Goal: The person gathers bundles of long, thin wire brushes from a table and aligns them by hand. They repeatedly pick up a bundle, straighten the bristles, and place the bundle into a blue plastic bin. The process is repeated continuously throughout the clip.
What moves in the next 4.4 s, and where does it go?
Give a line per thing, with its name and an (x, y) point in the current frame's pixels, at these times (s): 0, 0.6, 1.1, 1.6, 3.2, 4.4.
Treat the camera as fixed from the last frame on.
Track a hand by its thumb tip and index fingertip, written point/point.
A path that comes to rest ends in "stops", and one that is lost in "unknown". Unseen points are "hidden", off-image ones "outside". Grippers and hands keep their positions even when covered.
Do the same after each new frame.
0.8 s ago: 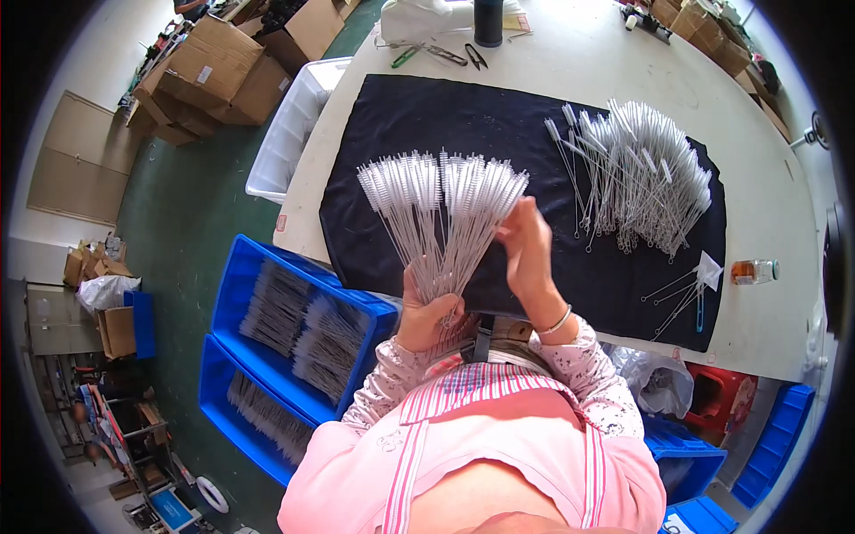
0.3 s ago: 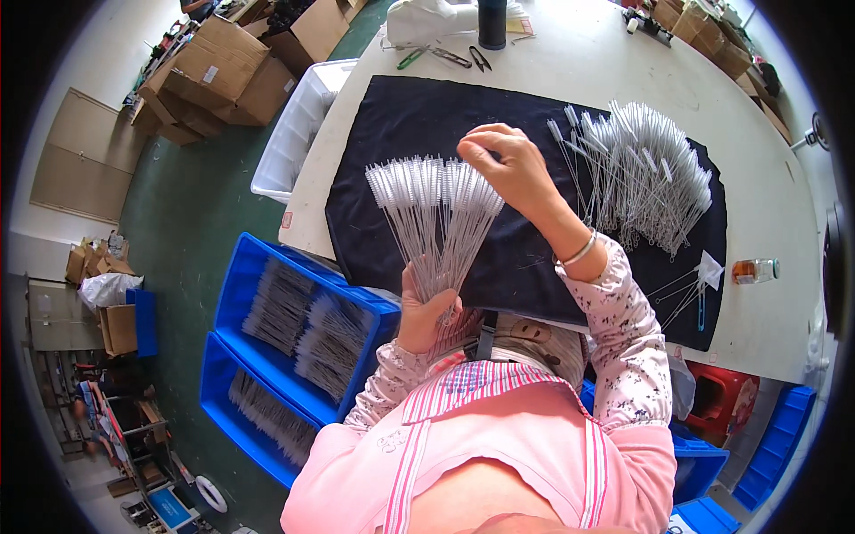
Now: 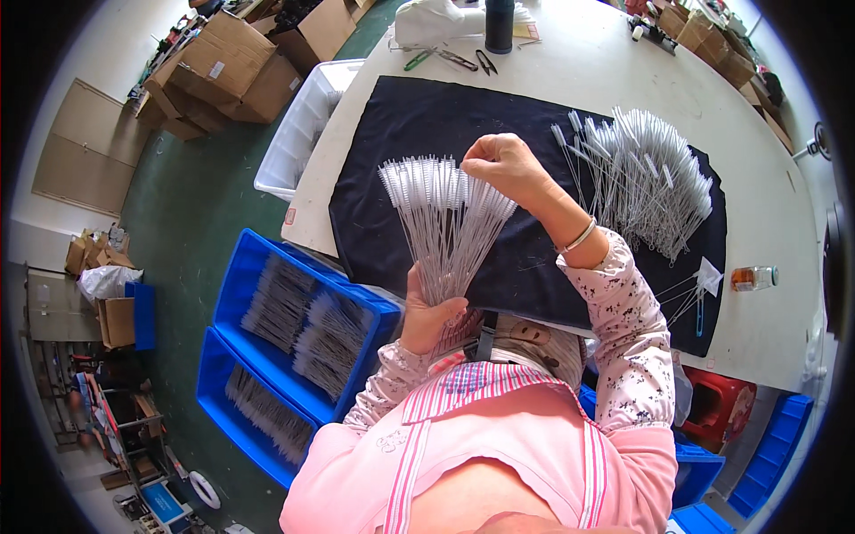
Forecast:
bundle of thin wire brushes with white bristles: (445, 227) (487, 226) (476, 205) (475, 201) (451, 215) (464, 221)
left hand: (463, 300)/(435, 258) (472, 297)/(460, 247) (477, 285)/(453, 238) (485, 245)/(430, 220) (481, 292)/(473, 248) (484, 288)/(477, 252)
right hand: (467, 165)/(468, 166) (693, 108)/(690, 113) (722, 231)/(724, 232) (441, 236)/(452, 211) (499, 217)/(485, 217) (493, 233)/(486, 223)

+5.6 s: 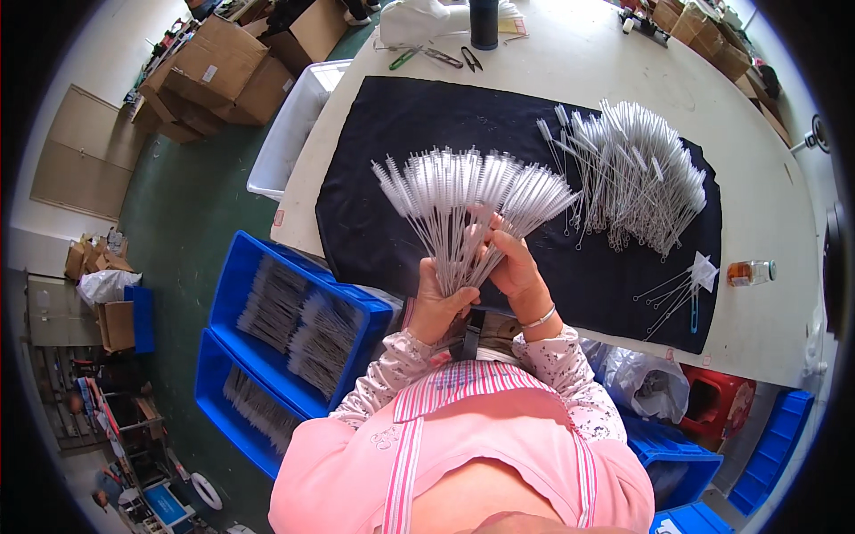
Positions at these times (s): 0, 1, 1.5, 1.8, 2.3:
bundle of thin wire brushes with white bristles: (461, 220) (464, 222) (482, 237) (481, 243) (402, 133)
left hand: (474, 286)/(452, 263) (477, 286)/(450, 267) (482, 321)/(479, 299) (484, 334)/(491, 315) (409, 184)/(379, 173)
right hand: (496, 228)/(481, 225) (512, 224)/(481, 213) (499, 242)/(459, 228) (484, 264)/(450, 242) (640, 201)/(656, 197)

